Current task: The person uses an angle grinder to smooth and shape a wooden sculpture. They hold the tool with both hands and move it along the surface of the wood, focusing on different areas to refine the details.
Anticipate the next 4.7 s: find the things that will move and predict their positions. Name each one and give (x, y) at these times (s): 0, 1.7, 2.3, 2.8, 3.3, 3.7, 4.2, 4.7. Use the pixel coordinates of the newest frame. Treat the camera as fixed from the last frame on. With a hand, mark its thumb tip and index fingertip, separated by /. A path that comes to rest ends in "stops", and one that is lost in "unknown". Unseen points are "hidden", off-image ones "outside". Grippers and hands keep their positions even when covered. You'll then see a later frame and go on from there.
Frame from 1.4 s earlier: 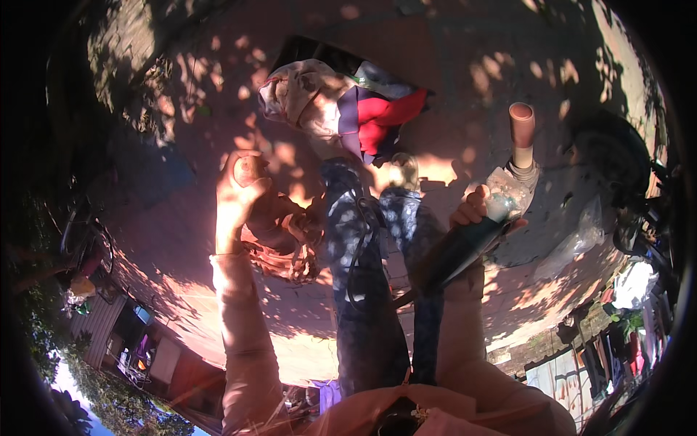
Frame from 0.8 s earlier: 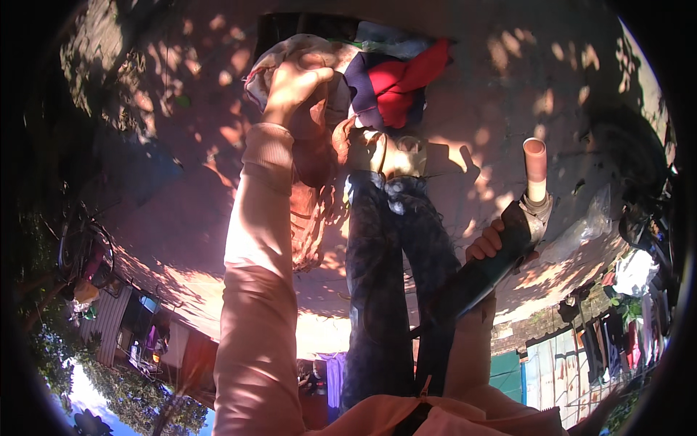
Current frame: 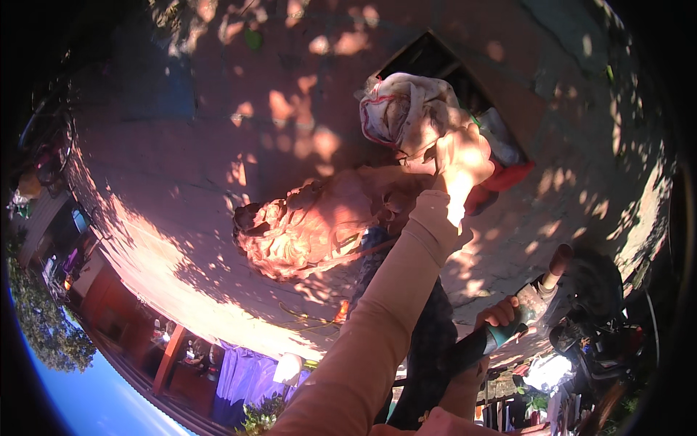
angle grinder with sanding drum: (501, 329) (490, 333) (500, 339) (517, 392) (438, 393) (440, 415) (549, 395) (605, 358)
carved wooden sculpture: (343, 216) (338, 195) stops
left hand: (480, 158)/(474, 144) (381, 40)/(362, 29) (370, 230)/(364, 214) (315, 322)/(300, 307) (374, 335)/(367, 319) (404, 390)/(408, 378) (525, 428)/(524, 387) (578, 398)/(574, 363)
right hand: (514, 310)/(505, 302) (504, 352)/(495, 324) (518, 355)/(510, 326) (548, 396)/(537, 381) (478, 396)/(433, 390) (477, 417)/(433, 411) (576, 397)/(548, 384) (628, 349)/(611, 331)

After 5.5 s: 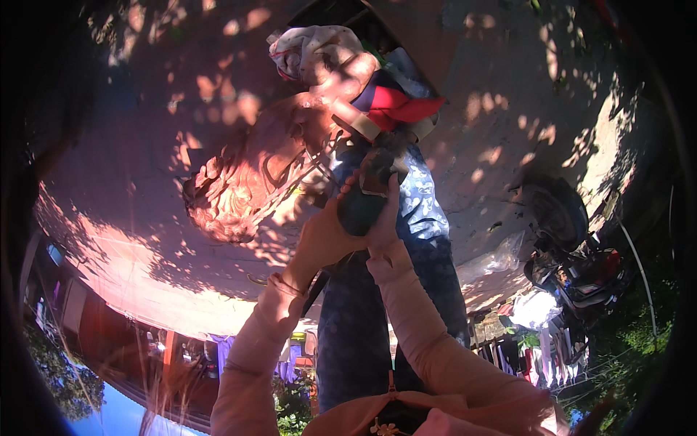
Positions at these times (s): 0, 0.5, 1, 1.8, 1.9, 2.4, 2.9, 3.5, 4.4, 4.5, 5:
angle grinder with sanding drum: (368, 191) (366, 155) (385, 146) (364, 159) (343, 174) (353, 160) (347, 162) (326, 170) stops
left hand: (372, 243)/(342, 198) (358, 202)/(343, 167) (374, 190)/(356, 151) (344, 205)/(340, 158) (328, 219)/(326, 172) (328, 209)/(329, 160) (323, 212)/(329, 161) (310, 222)/(313, 168) (316, 224)/(314, 174) (313, 227)/(313, 180) (319, 223)/(319, 176)
right hand: (401, 173)/(359, 170) (398, 139)/(360, 132) (413, 135)/(371, 126) (397, 148)/(357, 137) (379, 160)/(339, 152) (386, 146)/(350, 136) (375, 145)/(348, 138) (355, 152)/(338, 144) (352, 149)/(344, 142) (349, 151)/(341, 143) (358, 152)/(338, 146)

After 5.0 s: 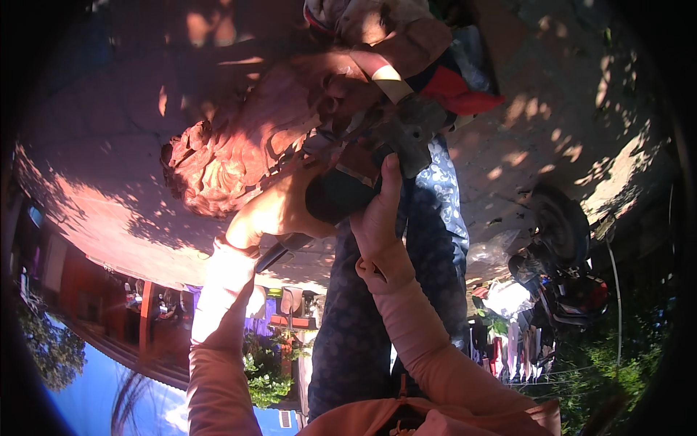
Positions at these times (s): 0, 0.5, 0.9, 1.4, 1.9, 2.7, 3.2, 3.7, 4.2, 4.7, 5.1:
angle grinder with sanding drum: (357, 170) (368, 175) (367, 182) (361, 178) (370, 168) (426, 137) (439, 133) (404, 171) (415, 173) (427, 147) (445, 126)
left hand: (338, 235)/(339, 166) (341, 235)/(350, 157) (346, 238)/(336, 178) (342, 238)/(350, 181) (344, 231)/(348, 172) (397, 201)/(391, 141) (418, 196)/(399, 130) (410, 227)/(373, 172) (423, 235)/(381, 182) (426, 210)/(391, 150) (433, 189)/(400, 130)
right hand: (405, 151)/(373, 133) (412, 157)/(372, 138) (416, 171)/(364, 149) (398, 163)/(369, 144) (406, 157)/(369, 140) (456, 129)/(419, 108) (472, 129)/(429, 107) (445, 150)/(391, 141) (453, 149)/(406, 140) (462, 135)/(417, 122) (476, 121)/(440, 105)

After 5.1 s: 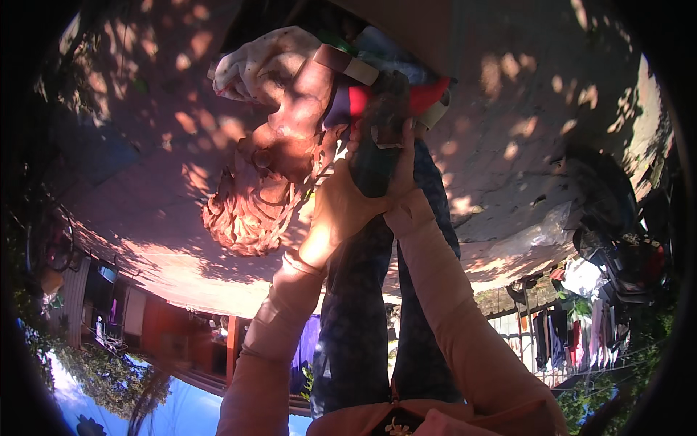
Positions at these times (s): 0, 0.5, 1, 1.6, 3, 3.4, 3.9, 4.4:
angle grinder with sanding drum: (378, 144) (356, 184) (347, 200) (342, 206) (335, 203) (364, 176) (355, 221) (280, 36)
left hand: (386, 207)/(345, 162) (374, 229)/(335, 201) (360, 246)/(329, 221) (347, 254)/(322, 221) (321, 260)/(318, 207) (355, 233)/(337, 173) (372, 284)/(335, 238) (580, 206)/(400, 90)
right hand: (411, 123)/(359, 129) (383, 151)/(341, 162) (371, 173)/(334, 183) (372, 184)/(331, 187) (367, 183)/(326, 178) (400, 155)/(349, 150) (397, 189)/(335, 196) unknown

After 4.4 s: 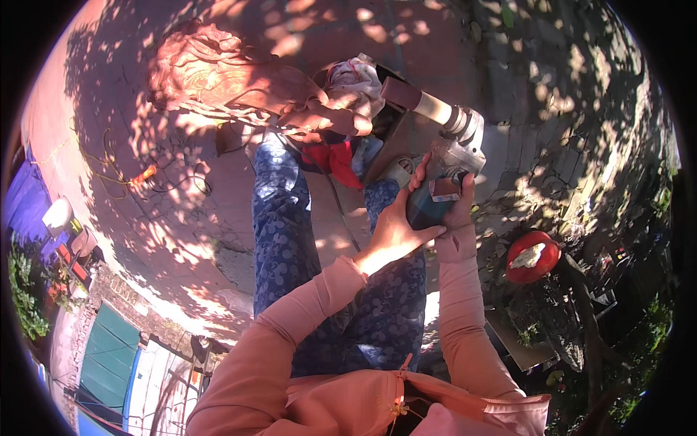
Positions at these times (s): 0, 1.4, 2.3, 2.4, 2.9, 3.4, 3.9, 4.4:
angle grinder with sanding drum: (441, 187) (397, 127) (431, 132) (433, 132) (397, 109) (431, 126) (423, 124) (405, 116)
left hand: (438, 236)/(414, 198) (431, 134)/(394, 114) (459, 141)/(435, 125) (461, 142)/(440, 127) (433, 126)/(412, 112) (460, 141)/(437, 123) (451, 138)/(428, 120) (439, 132)/(414, 112)
right hand: (480, 182)/(425, 162) (389, 141)/(367, 122) (417, 134)/(408, 122) (421, 135)/(412, 123) (384, 99)/(379, 105) (422, 124)/(411, 117) (414, 123)/(402, 115) (392, 115)/(385, 109)

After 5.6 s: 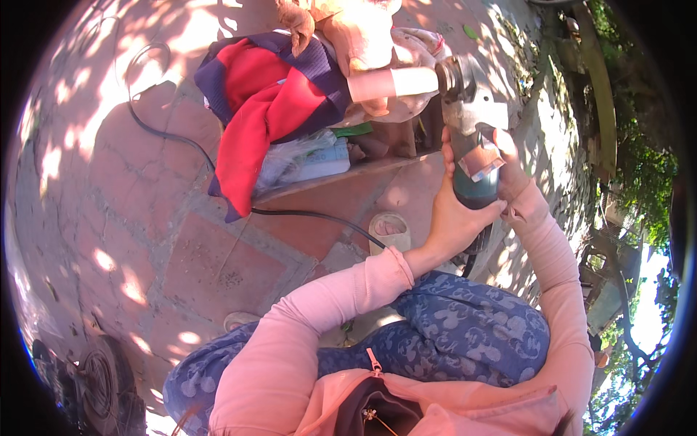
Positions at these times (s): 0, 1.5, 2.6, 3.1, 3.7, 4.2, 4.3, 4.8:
angle grinder with sanding drum: (475, 158) (477, 138) (461, 95) (462, 112) (463, 135) (454, 122) (459, 134) (459, 114)
left hand: (501, 204)/(473, 166) (505, 190)/(474, 153) (483, 146)/(460, 126) (485, 159)/(453, 132) (488, 183)/(452, 159) (478, 164)/(443, 151) (485, 179)/(447, 163) (483, 154)/(447, 145)
right hand: (497, 121)/(445, 127) (500, 106)/(446, 120) (483, 59)/(428, 75) (483, 70)/(429, 84) (482, 98)/(434, 113) (473, 80)/(426, 103) (480, 91)/(433, 118) (479, 72)/(429, 94)

